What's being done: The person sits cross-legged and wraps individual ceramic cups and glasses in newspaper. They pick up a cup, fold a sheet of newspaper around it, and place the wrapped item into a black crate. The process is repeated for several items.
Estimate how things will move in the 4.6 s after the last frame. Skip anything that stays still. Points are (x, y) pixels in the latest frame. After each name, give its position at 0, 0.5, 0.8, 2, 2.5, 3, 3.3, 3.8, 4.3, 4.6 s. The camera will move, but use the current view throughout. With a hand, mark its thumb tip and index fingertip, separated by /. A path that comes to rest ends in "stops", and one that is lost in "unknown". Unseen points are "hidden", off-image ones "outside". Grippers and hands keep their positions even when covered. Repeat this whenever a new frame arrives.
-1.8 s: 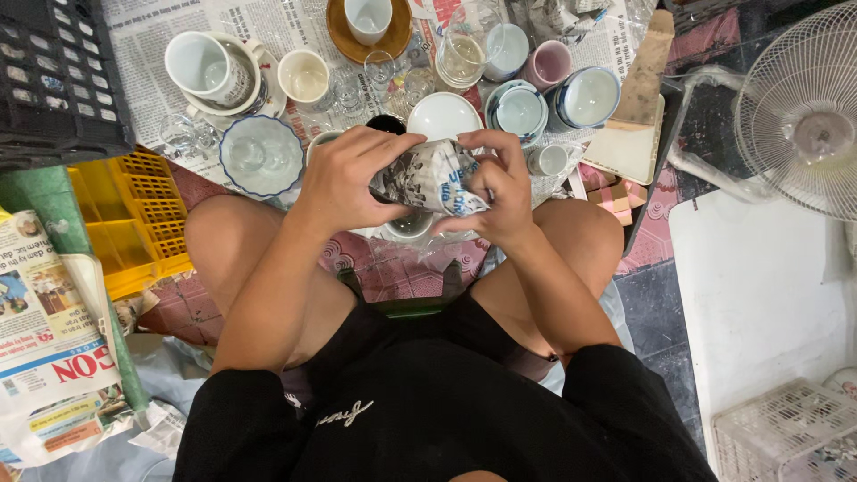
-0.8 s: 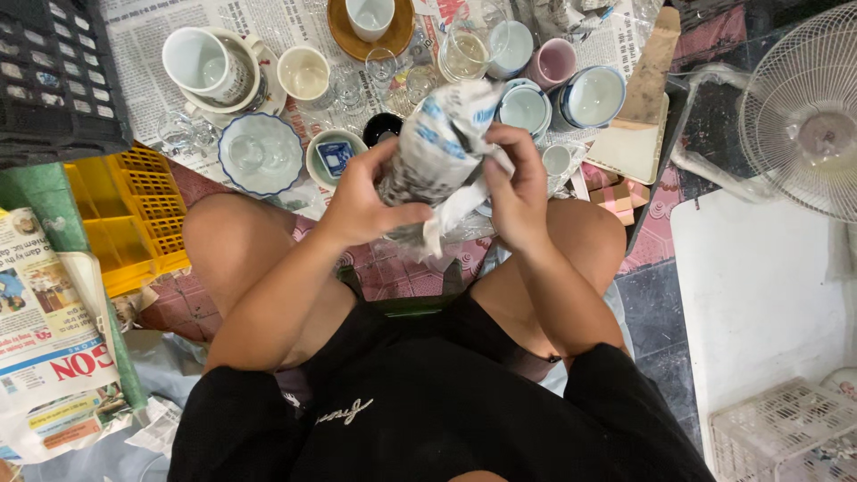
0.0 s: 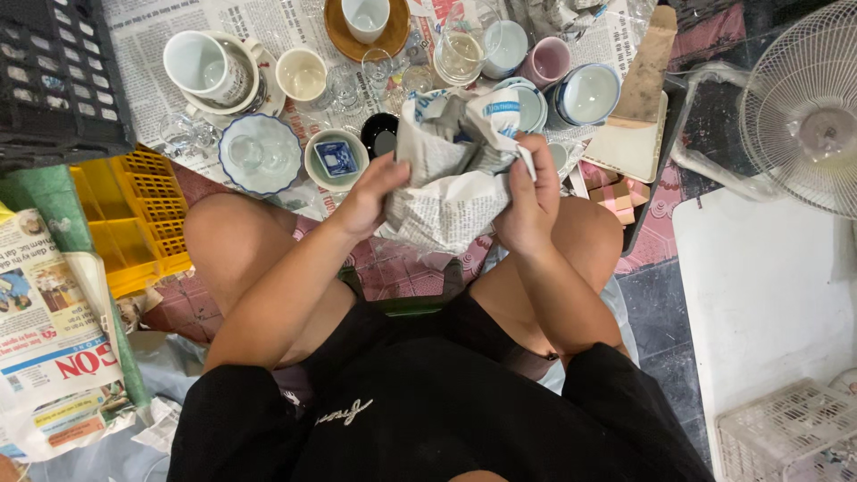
blue ceramic cup: hidden (422, 183) (428, 186) (406, 165) (346, 135) outside outside outside (298, 29) (298, 29)
newspaper sheet with blue headline: (453, 171) (460, 196) (482, 198) (570, 159) (582, 109) (442, 259) (431, 247) (421, 248) (408, 274) (386, 237)
left hand: (399, 166)/(430, 152) (357, 138)/(410, 135) (385, 140)/(420, 137) (370, 127)/(407, 126) (289, 94)/(352, 92) outside outside (313, 15)/outside (386, 214)/(376, 198) (364, 220)/(353, 209)
right hand: (519, 160)/(511, 153) (560, 174)/(548, 167) (588, 164)/(563, 140) (661, 149)/(629, 114) (716, 117)/(691, 79) (564, 143)/(549, 120) (535, 144)/(524, 120) (514, 140)/(498, 113) (502, 147)/(491, 109) (439, 357)/(517, 228)

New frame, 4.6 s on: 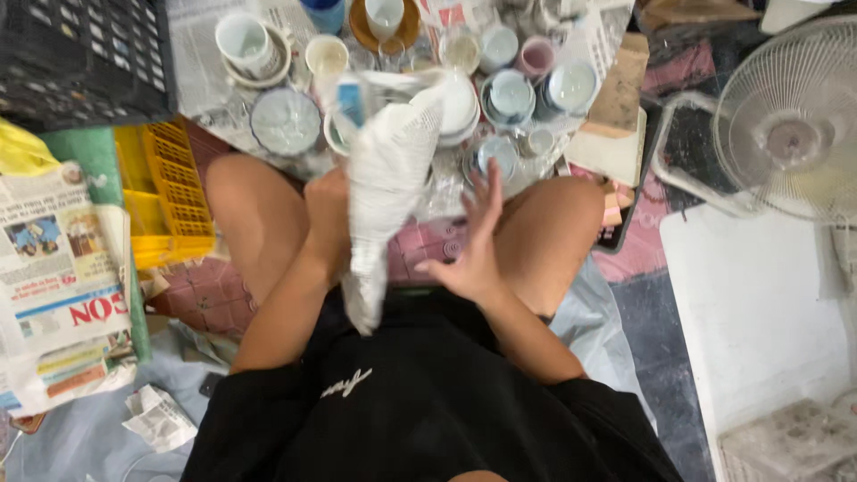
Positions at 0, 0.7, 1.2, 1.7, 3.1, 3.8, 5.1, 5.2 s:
newspaper sheet with blue headline: (386, 187) (413, 240) (414, 258) (434, 256) (425, 255) (411, 237) (402, 218) (407, 218)
left hand: (366, 170)/(357, 159) (369, 202)/(369, 192) (361, 204)/(358, 206) (367, 224)/(371, 213) (335, 215)/(344, 219) (332, 217)/(327, 170) (346, 207)/(344, 197) (348, 207)/(343, 194)
right hand: (431, 271)/(503, 163) (476, 207)/(493, 180) (492, 204)/(492, 191) (529, 191)/(540, 166) (514, 207)/(507, 210) (491, 220)/(503, 195) (494, 212)/(494, 208) (494, 208)/(494, 205)

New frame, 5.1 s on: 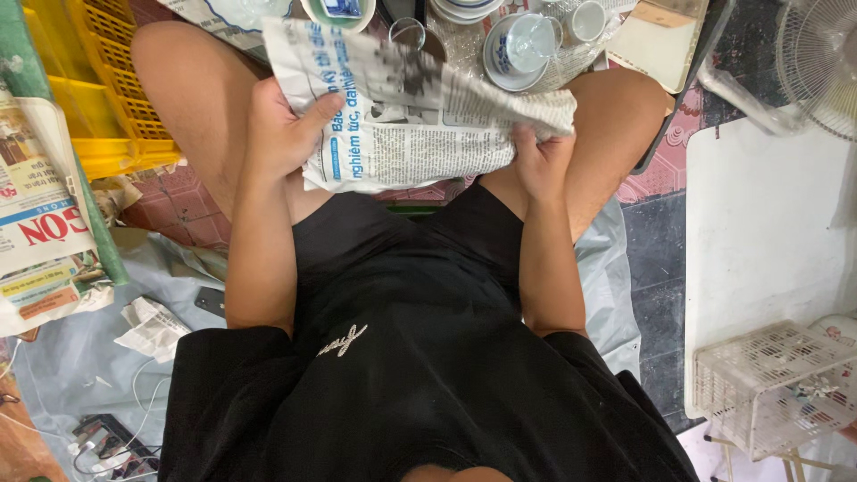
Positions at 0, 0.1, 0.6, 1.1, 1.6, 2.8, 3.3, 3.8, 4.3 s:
newspaper sheet with blue headline: (408, 118) (414, 118) (415, 152) (415, 186) (421, 170) (438, 161) (463, 106) (457, 108) (432, 123)
left hand: (339, 98)/(335, 84) (341, 97)/(334, 80) (413, 115)/(391, 67) (430, 140)/(427, 129) (396, 111)/(384, 100) (410, 146)/(411, 108) (409, 114)/(405, 93) (397, 112)/(398, 106) (390, 128)/(382, 120)
right hand: (520, 118)/(521, 112) (520, 112)/(521, 109) (493, 128)/(499, 112) (466, 138)/(483, 116) (518, 107)/(512, 104) (519, 114)/(535, 98) (475, 199)/(565, 81) (499, 127)/(500, 113) (497, 118)/(498, 107)

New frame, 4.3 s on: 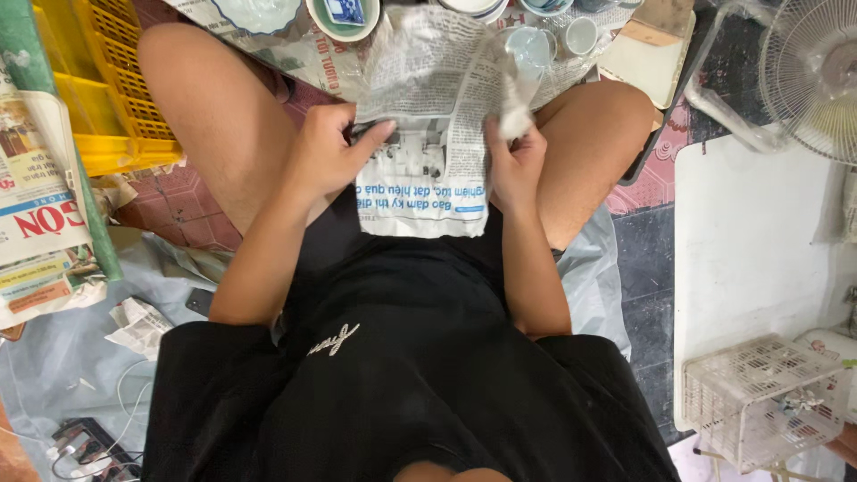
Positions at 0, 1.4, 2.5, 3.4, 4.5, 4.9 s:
newspaper sheet with blue headline: (428, 127) (433, 167) (430, 153) (431, 175) (435, 121) (436, 119)
left hand: (389, 129)/(381, 123) (363, 129)/(375, 115) (404, 155)/(394, 123) (419, 178)/(415, 145) (400, 125)/(392, 126) (396, 125)/(397, 114)
right hand: (490, 124)/(491, 114) (481, 133)/(489, 112) (469, 145)/(476, 141) (466, 145)/(480, 117) (462, 135)/(461, 124) (465, 130)/(465, 115)

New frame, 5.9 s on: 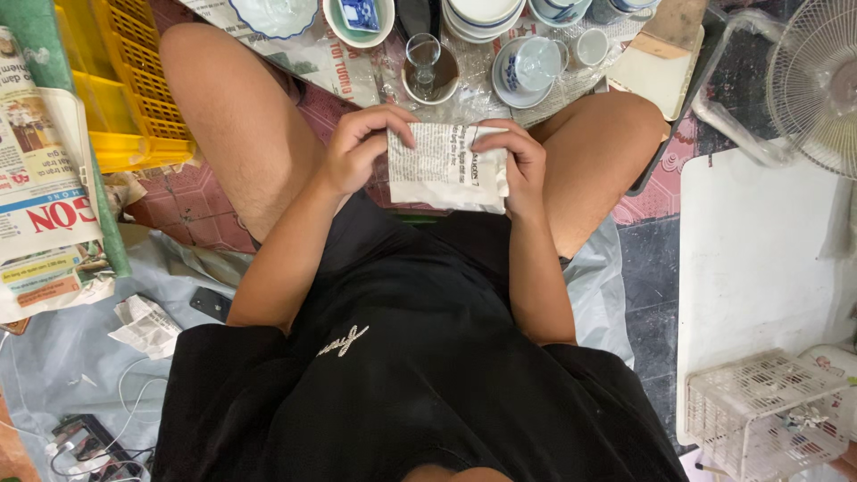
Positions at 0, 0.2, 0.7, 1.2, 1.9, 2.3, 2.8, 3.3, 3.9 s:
newspaper sheet with blue headline: (449, 166) (448, 173) (439, 152) (442, 130) (437, 148) (442, 130) (437, 153) (429, 148) (428, 166)
left hand: (387, 142)/(406, 144) (395, 150)/(415, 141) (420, 151)/(417, 115) (414, 133)/(412, 117) (418, 135)/(411, 105) (418, 139)/(420, 118) (412, 141)/(423, 122) (391, 144)/(421, 141) (432, 162)/(427, 144)
right hand: (491, 151)/(477, 149) (504, 170)/(477, 151) (464, 149)/(473, 131) (464, 145)/(470, 125) (452, 148)/(454, 143) (459, 145)/(460, 128) (462, 147)/(465, 132) (474, 145)/(462, 117) (445, 154)/(441, 140)

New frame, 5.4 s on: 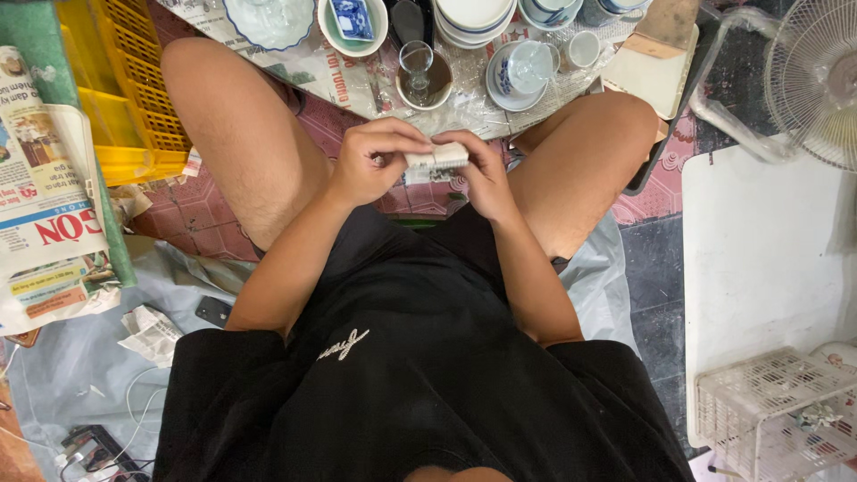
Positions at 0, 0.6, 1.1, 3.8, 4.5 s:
left hand: (403, 156)/(426, 146) (419, 153)/(423, 133) (423, 155)/(420, 144) outside (532, 65)/(564, 7)
right hand: (451, 157)/(441, 140) (443, 158)/(452, 126) (451, 146)/(445, 142) (356, 158)/(349, 112) outside

